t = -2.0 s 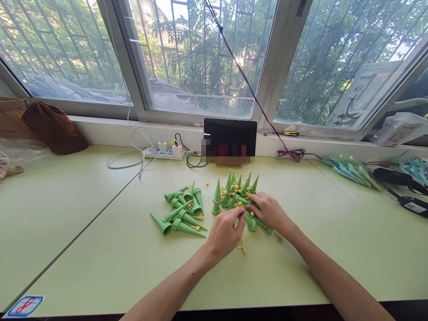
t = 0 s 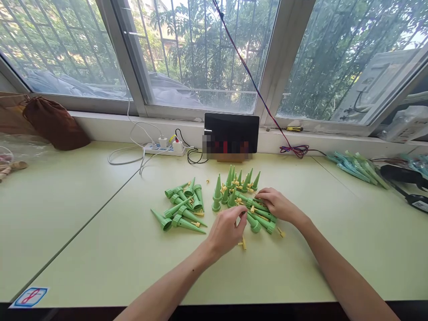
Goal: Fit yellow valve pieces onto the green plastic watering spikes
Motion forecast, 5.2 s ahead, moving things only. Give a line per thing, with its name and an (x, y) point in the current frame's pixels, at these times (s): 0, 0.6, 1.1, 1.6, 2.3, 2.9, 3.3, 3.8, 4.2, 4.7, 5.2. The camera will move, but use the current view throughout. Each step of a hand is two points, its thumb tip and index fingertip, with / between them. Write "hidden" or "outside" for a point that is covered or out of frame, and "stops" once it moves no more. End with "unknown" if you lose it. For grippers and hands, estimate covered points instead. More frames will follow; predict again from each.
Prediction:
right hand: (263, 198)/(253, 201) (259, 199)/(257, 201) (255, 205)/(257, 209) (258, 198)/(259, 202) (261, 193)/(257, 192) (263, 199)/(259, 198) (264, 197)/(265, 195) (262, 200)/(263, 197) (262, 203)/(261, 201) (264, 207)/(262, 207) (264, 206)/(263, 206)

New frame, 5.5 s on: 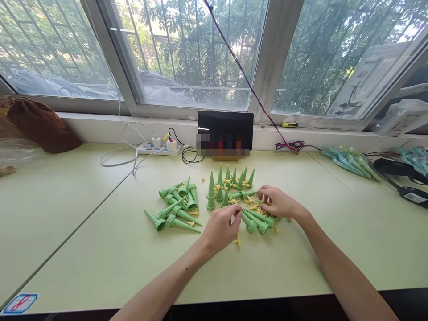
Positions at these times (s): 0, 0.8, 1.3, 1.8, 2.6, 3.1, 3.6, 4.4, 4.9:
green plastic watering spike: (248, 222) (248, 222) (246, 221) (245, 218) (241, 217) (236, 210) (235, 214) stops
small yellow valve piece: hidden hidden hidden hidden (254, 197) (246, 197) (239, 205) stops
left hand: (240, 213)/(244, 215) (239, 212)/(243, 213) (239, 212)/(242, 212) (239, 210)/(241, 211) (237, 208)/(240, 209) (232, 204)/(235, 204) (231, 203)/(233, 205) stops
right hand: (263, 204)/(261, 204) (252, 202)/(254, 203) (256, 197)/(255, 201) (260, 204)/(259, 206) (260, 199)/(256, 203) (251, 198)/(247, 204) (243, 207)/(238, 211) (242, 209)/(237, 213) (243, 211)/(239, 214)

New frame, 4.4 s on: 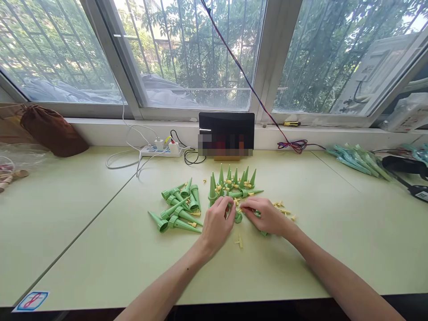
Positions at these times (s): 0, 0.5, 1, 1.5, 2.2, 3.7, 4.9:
left hand: (234, 205)/(235, 208) (234, 205)/(235, 208) (236, 208)/(238, 213) (238, 214)/(241, 214) (237, 213)/(240, 213) (237, 215)/(240, 217) (237, 217)/(238, 217)
right hand: (244, 209)/(239, 213) (245, 211)/(241, 215) (245, 208)/(239, 212) (246, 207)/(239, 212) (244, 210)/(242, 211) (243, 209)/(247, 216) (241, 211)/(250, 219)

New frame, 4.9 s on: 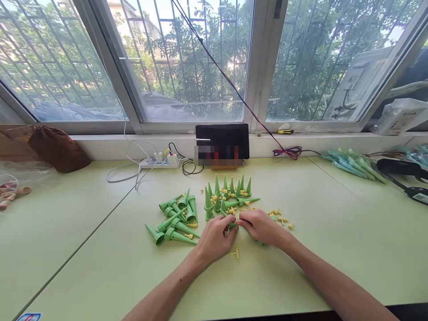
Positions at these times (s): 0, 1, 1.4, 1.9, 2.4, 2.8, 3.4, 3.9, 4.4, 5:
green plastic watering spike: (231, 226) (229, 223) (229, 222) (230, 220) (228, 220) (227, 216) (232, 212) (232, 211) (232, 213) (232, 215)
small yellow valve piece: (237, 222) (235, 219) (234, 219) (234, 218) (233, 217) (238, 219) (240, 216) (239, 213) (240, 213) (242, 217)
left hand: (235, 227)/(236, 227) (233, 222)/(234, 225) (231, 223)/(233, 224) (231, 218)/(234, 218) (229, 221)/(232, 217) (235, 227)/(237, 215) (235, 223)/(239, 211) (233, 223)/(235, 208) (234, 223)/(233, 216) (234, 225)/(232, 218)
right hand: (238, 220)/(248, 229) (237, 218)/(238, 225) (236, 217)/(238, 225) (236, 213)/(237, 221) (235, 216)/(237, 223) (241, 220)/(244, 228) (243, 220)/(242, 222) (246, 214)/(242, 219) (248, 215)/(244, 220) (246, 217)/(253, 228)

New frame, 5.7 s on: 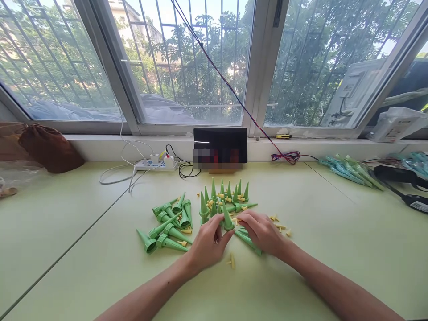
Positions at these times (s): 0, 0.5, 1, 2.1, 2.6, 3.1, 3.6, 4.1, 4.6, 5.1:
green plastic watering spike: (227, 220) (229, 223) (230, 226) (230, 224) (230, 225) (230, 224) (230, 223) (233, 226) (239, 233) (229, 221)
left hand: (231, 231)/(228, 225) (232, 234)/(228, 229) (232, 237)/(228, 234) (234, 235)/(227, 232) (234, 237)/(228, 235) (233, 235)/(227, 234) (234, 234)/(228, 231) (235, 237)/(236, 227) (228, 231)/(239, 223) (233, 231)/(231, 225)
right hand: (242, 222)/(237, 223) (243, 222)/(239, 227) (244, 224)/(244, 233) (242, 224)/(242, 231) (243, 225)/(247, 235) (242, 225)/(243, 233) (241, 227)/(238, 227) (244, 225)/(245, 236) (243, 226)/(245, 237) (242, 223)/(236, 219)

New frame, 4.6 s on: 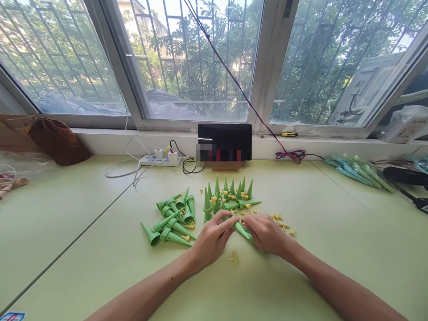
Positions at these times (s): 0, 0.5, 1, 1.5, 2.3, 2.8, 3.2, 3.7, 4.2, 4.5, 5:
green plastic watering spike: (241, 229) (232, 217) (233, 219) (233, 219) (240, 223) (235, 219) (231, 212) (232, 215) (235, 219) (236, 221) (237, 226)
left hand: (231, 227)/(242, 219) (235, 228)/(234, 221) (237, 230)/(234, 222) (237, 230)/(234, 220) (232, 225)/(240, 215) (234, 226)/(238, 217) (235, 222)/(233, 219) (236, 225)/(229, 231) (237, 232)/(231, 236) (237, 235)/(234, 233) (235, 231)/(241, 223)
right hand: (246, 223)/(247, 233) (245, 220)/(240, 215) (245, 220)/(238, 216) (244, 220)/(237, 217) (247, 221)/(243, 229) (244, 221)/(242, 227) (242, 224)/(237, 217) (243, 225)/(238, 221) (244, 226)/(244, 232) (245, 224)/(248, 235) (246, 222)/(250, 234)

